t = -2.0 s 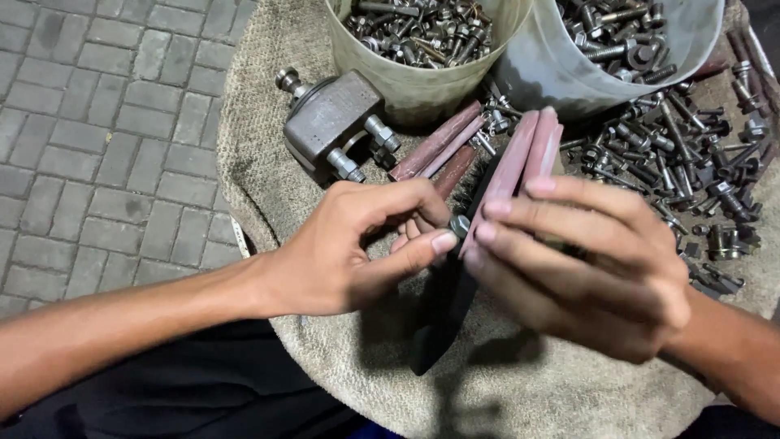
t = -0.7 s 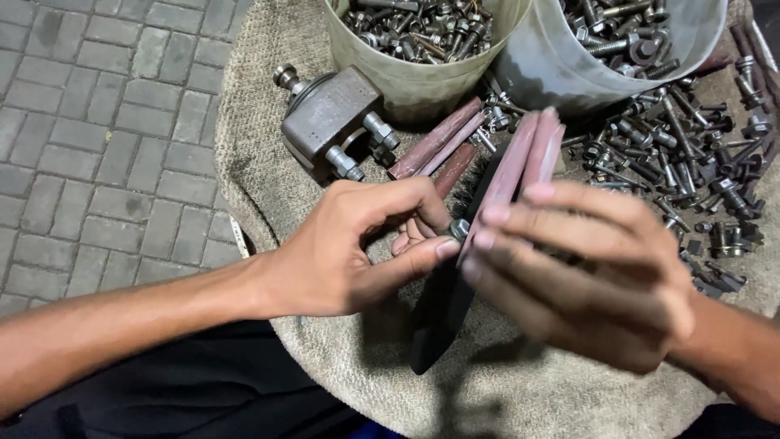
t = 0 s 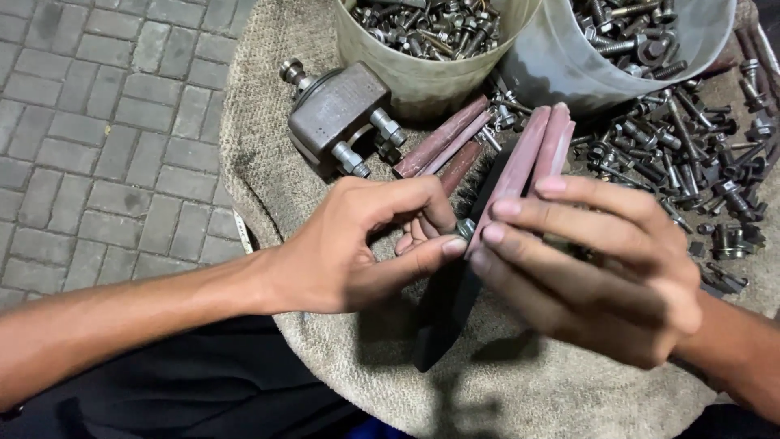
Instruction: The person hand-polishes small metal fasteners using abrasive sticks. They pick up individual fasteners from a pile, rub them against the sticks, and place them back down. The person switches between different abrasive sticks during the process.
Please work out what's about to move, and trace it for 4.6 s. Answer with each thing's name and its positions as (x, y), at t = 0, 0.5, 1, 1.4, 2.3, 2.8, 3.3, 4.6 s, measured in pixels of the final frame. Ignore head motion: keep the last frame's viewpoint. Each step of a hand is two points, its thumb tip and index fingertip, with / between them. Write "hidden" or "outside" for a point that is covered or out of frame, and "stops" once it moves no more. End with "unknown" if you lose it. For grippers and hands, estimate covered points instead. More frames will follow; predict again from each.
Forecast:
bunch of pink abrasive sticks: (526, 178) (526, 179) (527, 175) (528, 175) (539, 167) (540, 165) (525, 181) (518, 187)
left hand: (458, 249)/(448, 243) (457, 251)/(448, 245) (459, 251)/(448, 246) (461, 252)/(448, 246) (463, 258)/(446, 258) (457, 258)/(448, 260) (460, 253)/(447, 255) (460, 251)/(447, 250)
right hand: (462, 264)/(472, 280) (467, 266)/(470, 280) (466, 264)/(473, 278) (464, 252)/(477, 261) (489, 242)/(484, 253) (480, 228)/(496, 239) (473, 248)/(484, 264) (481, 258)/(482, 264)

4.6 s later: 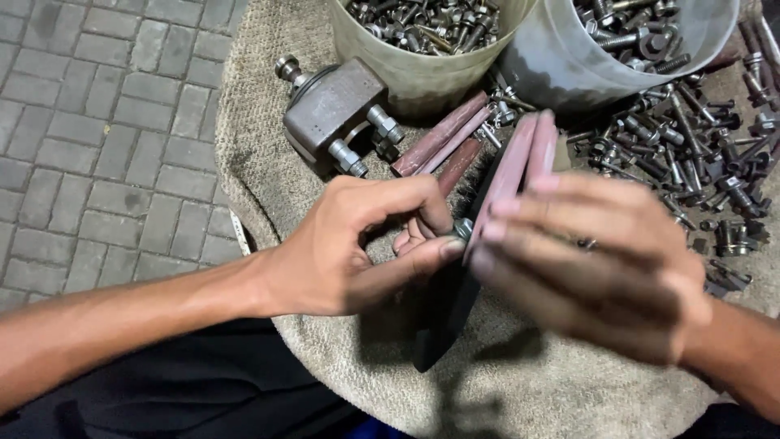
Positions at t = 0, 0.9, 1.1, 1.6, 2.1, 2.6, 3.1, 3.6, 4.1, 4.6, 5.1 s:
small steel hex bolt: (463, 228) (460, 215) (460, 216) (467, 220) (466, 217) (466, 218) (462, 226) (457, 219) (459, 215) (461, 210) (463, 219)
bunch of pink abrasive sticks: (517, 183) (508, 186) (509, 185) (543, 145) (525, 165) (536, 148) (569, 155) (549, 169) (540, 174) (562, 161) (515, 178)
left hand: (458, 249)/(444, 248) (454, 238)/(437, 236) (453, 239)/(439, 235) (460, 239)/(447, 239) (461, 237)/(447, 234) (458, 240)/(445, 239) (448, 232)/(460, 222) (444, 224)/(459, 213) (444, 223)/(453, 214) (446, 222)/(457, 220) (451, 233)/(453, 230)
right hand: (479, 256)/(480, 262) (467, 268)/(466, 265) (473, 260)/(466, 258) (521, 228)/(496, 214) (483, 233)/(482, 236) (481, 237)/(488, 225) (520, 190)/(518, 216) (495, 212)/(512, 212) (472, 217)/(521, 198) (556, 203)/(539, 196) (494, 249)/(478, 245)

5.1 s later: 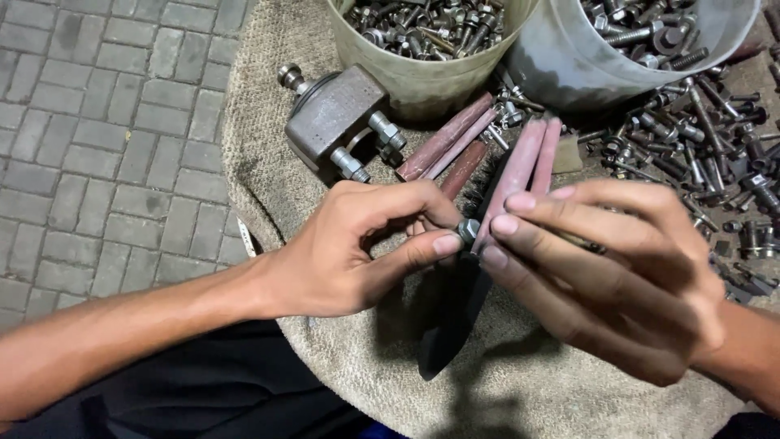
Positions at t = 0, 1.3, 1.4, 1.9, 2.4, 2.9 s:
bunch of pink abrasive sticks: (522, 188) (530, 160) (528, 175) stops
right hand: (500, 260)/(483, 256) (473, 238)/(483, 251) (478, 234)/(483, 251) (487, 244)/(478, 253) (474, 250)/(473, 274) (482, 256)/(471, 276)

